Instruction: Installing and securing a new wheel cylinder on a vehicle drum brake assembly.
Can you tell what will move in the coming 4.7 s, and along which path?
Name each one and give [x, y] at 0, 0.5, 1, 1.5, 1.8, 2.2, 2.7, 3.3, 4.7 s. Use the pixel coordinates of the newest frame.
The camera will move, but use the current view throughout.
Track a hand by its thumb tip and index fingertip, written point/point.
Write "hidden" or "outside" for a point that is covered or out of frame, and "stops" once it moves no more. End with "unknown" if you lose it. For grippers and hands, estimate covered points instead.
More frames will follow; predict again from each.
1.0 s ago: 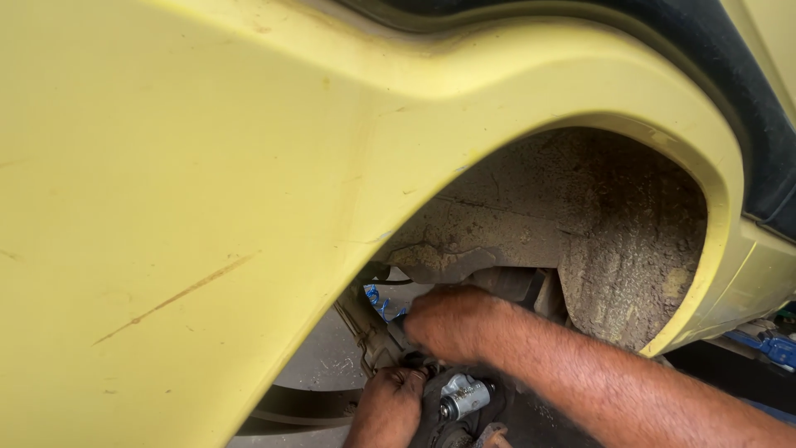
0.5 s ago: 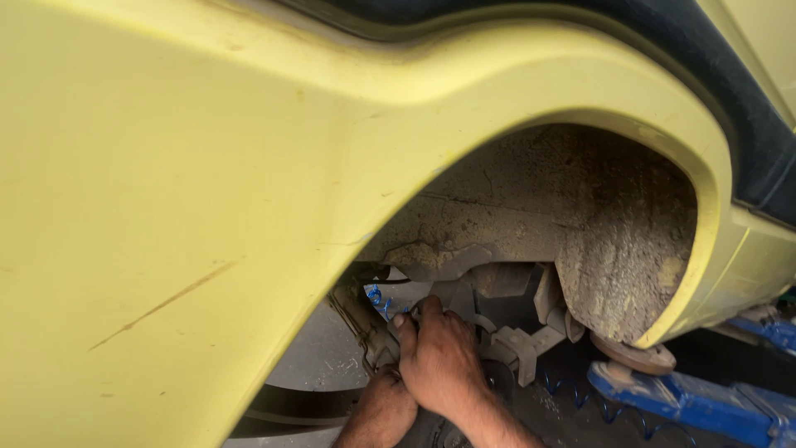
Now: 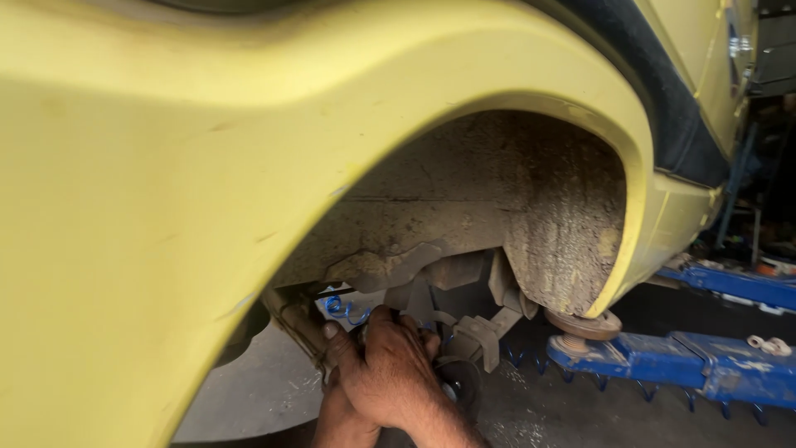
small metal wrench: hidden hidden hidden [391, 369] [379, 378] [361, 390] [341, 403] hidden [447, 349]
left hand: [375, 359]/[396, 346] [346, 380]/[352, 344] outside [391, 439]/[394, 418] [392, 437]/[390, 410] [388, 431]/[384, 396] outside/[386, 411] outside/[388, 412] [451, 357]/[428, 387]
right hand: [338, 333]/[375, 338] [330, 382]/[359, 355] [352, 387]/[347, 355] [383, 351]/[387, 324] [350, 412]/[336, 378] [321, 396]/[329, 373] [284, 328]/[286, 359] [272, 364]/[280, 386] [456, 322]/[445, 330]

